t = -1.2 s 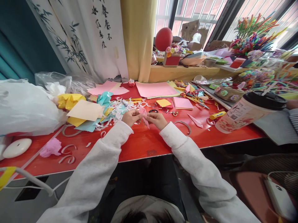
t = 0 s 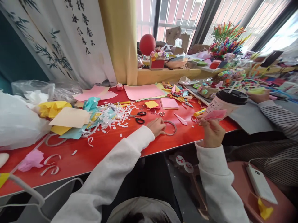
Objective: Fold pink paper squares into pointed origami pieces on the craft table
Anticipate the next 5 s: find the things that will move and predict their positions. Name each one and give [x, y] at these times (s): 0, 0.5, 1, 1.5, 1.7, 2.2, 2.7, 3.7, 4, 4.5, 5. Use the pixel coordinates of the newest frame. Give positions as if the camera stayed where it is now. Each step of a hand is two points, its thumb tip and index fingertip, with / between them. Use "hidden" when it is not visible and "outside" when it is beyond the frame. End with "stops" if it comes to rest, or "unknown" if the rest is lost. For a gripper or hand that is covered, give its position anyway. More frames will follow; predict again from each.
pointed pink origami piece: [214, 115] [174, 104] [175, 103] [158, 106] [156, 107] [147, 111] [144, 114] [149, 115] [146, 115] stops
thin white tape roll: [169, 128] [158, 124] [154, 119] [143, 122] [145, 118] [143, 126] [140, 129] [144, 132] stops
left hand: [165, 134]/[165, 131] [155, 121]/[151, 117] [155, 122]/[155, 121] [144, 113]/[141, 104] [144, 113]/[139, 103] [147, 117]/[140, 102] [146, 116]/[142, 109] [146, 118]/[143, 117] [146, 116]/[143, 114] stops
right hand: [202, 120]/[198, 122] [171, 109]/[168, 112] [170, 108]/[166, 109] [155, 111]/[153, 115] [152, 113]/[151, 115] [146, 118]/[146, 118] [144, 122]/[145, 123] [149, 117]/[149, 119] [147, 119]/[146, 119] [147, 120]/[145, 120] [146, 120]/[145, 123]

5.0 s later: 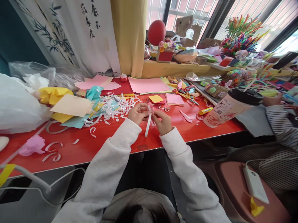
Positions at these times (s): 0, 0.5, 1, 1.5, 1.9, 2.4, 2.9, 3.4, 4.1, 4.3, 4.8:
pointed pink origami piece: [151, 110] [150, 109] [150, 110] [150, 112] [154, 113] [157, 112] [157, 112] [157, 112] [161, 111] stops
thin white tape roll: [148, 126] [148, 125] [150, 129] [128, 119] [132, 120] [134, 121] [136, 121] [139, 123] [149, 136] [160, 140] [152, 136]
left hand: [154, 111]/[149, 108] [154, 111]/[144, 104] [153, 111]/[150, 109] [153, 109]/[151, 112] [156, 114]/[153, 114] [158, 118]/[155, 116] [158, 115]/[155, 116] [159, 118]/[154, 122] [162, 118]/[160, 121] [161, 119]/[160, 121] [159, 117]/[156, 117]
right hand: [152, 114]/[150, 117] [152, 114]/[150, 115] [151, 115]/[150, 116] [155, 112]/[150, 114] [155, 110]/[153, 112] [158, 108]/[157, 112] [158, 107]/[157, 112] [158, 107]/[158, 113] [165, 106]/[162, 112] [168, 105]/[162, 109] [162, 107]/[163, 114]

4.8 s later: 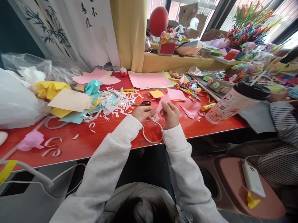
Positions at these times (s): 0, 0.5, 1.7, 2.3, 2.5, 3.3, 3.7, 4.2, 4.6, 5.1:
pointed pink origami piece: [162, 105] [160, 102] [128, 84] [129, 85] [132, 87] [137, 90] [138, 92] [133, 88] [127, 88] [122, 81]
thin white tape roll: [153, 131] [152, 131] [129, 107] [125, 110] [126, 112] [124, 116] [124, 117] [124, 115] [125, 105] [127, 96]
black-handled scissors: [144, 103] [144, 103] [146, 104] [146, 106] [146, 111] [146, 113] [146, 113] [145, 112] [145, 108] [151, 104]
left hand: [160, 112]/[157, 113] [160, 110]/[156, 112] [133, 95]/[130, 94] [133, 95]/[131, 95] [133, 98]/[132, 96] [135, 103]/[137, 99] [136, 104]/[137, 101] [133, 98]/[132, 98] [129, 91]/[129, 97] [123, 90]/[125, 93]
right hand: [163, 102]/[164, 109] [163, 101]/[157, 106] [149, 107]/[150, 103] [152, 118]/[140, 109] [150, 121]/[142, 115] [151, 124]/[143, 118] [150, 124]/[143, 118] [148, 120]/[142, 116] [148, 117]/[140, 111] [147, 112]/[150, 93]

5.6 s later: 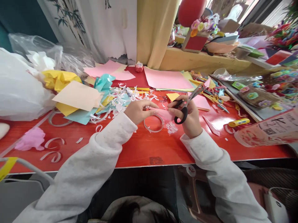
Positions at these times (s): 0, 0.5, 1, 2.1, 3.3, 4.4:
pointed pink origami piece: [163, 115] [160, 114] [159, 116] [160, 118] [150, 120] [158, 123]
black-handled scissors: [184, 108] [172, 116] [168, 120] [166, 120] [173, 114] [169, 119]
left hand: [158, 112]/[158, 109] [158, 104]/[157, 104] [158, 107]/[156, 98] [158, 109]/[151, 103] [153, 112]/[153, 104] [152, 98]/[154, 97]
right hand: [172, 110]/[177, 100] [163, 119]/[159, 113] [160, 121]/[160, 123] [158, 123]/[165, 127] [167, 115]/[161, 109] [161, 128]/[154, 117]

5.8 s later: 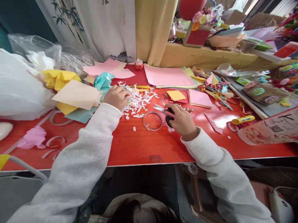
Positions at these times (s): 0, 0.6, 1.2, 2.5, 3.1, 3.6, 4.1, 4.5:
pointed pink origami piece: hidden hidden hidden [149, 119] [153, 114] [151, 112] [157, 115] [156, 111]
left hand: [131, 96]/[130, 97] [131, 101]/[130, 103] [125, 97]/[128, 97] [145, 107]/[142, 110] [149, 97]/[149, 99] [146, 102]/[146, 95] [155, 117]/[159, 115] [156, 116]/[160, 114]
right hand: [171, 116]/[164, 107] [170, 116]/[164, 108] [169, 115]/[166, 107] [170, 119]/[171, 106] [155, 125]/[154, 127] [157, 122]/[150, 123] [159, 117]/[153, 119] [160, 116]/[154, 119]

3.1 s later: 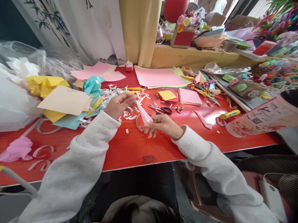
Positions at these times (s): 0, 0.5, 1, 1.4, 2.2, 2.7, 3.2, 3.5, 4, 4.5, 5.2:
pointed pink origami piece: [144, 115] [142, 114] [148, 116] [147, 112] [151, 113] [150, 113] [147, 113] [152, 114] [191, 129] stops
pointed pink origami piece: [204, 121] [204, 121] [204, 121] [204, 121] [204, 121] [204, 121] [204, 121] [204, 121] [204, 121] [204, 121] [186, 116]
white tape backing strip: hidden hidden hidden hidden hidden hidden [139, 106] [105, 86] hidden hidden hidden
left hand: [137, 100]/[138, 101] [136, 104]/[135, 97] [145, 118]/[149, 116] [146, 117]/[150, 115] [147, 119]/[149, 118] [147, 119]/[149, 118] [139, 109]/[140, 110] [93, 86]/[94, 85] [110, 96]/[108, 97] [106, 92]/[102, 88] [108, 95]/[109, 93]
right hand: [145, 126]/[145, 128] [147, 123]/[140, 125] [149, 118]/[143, 120] [150, 116]/[145, 121] [153, 122]/[149, 125] [153, 123]/[149, 126] [154, 120]/[150, 123] [158, 119]/[157, 124] [205, 132]/[206, 139] [211, 107]/[205, 106] [188, 99]/[187, 98]

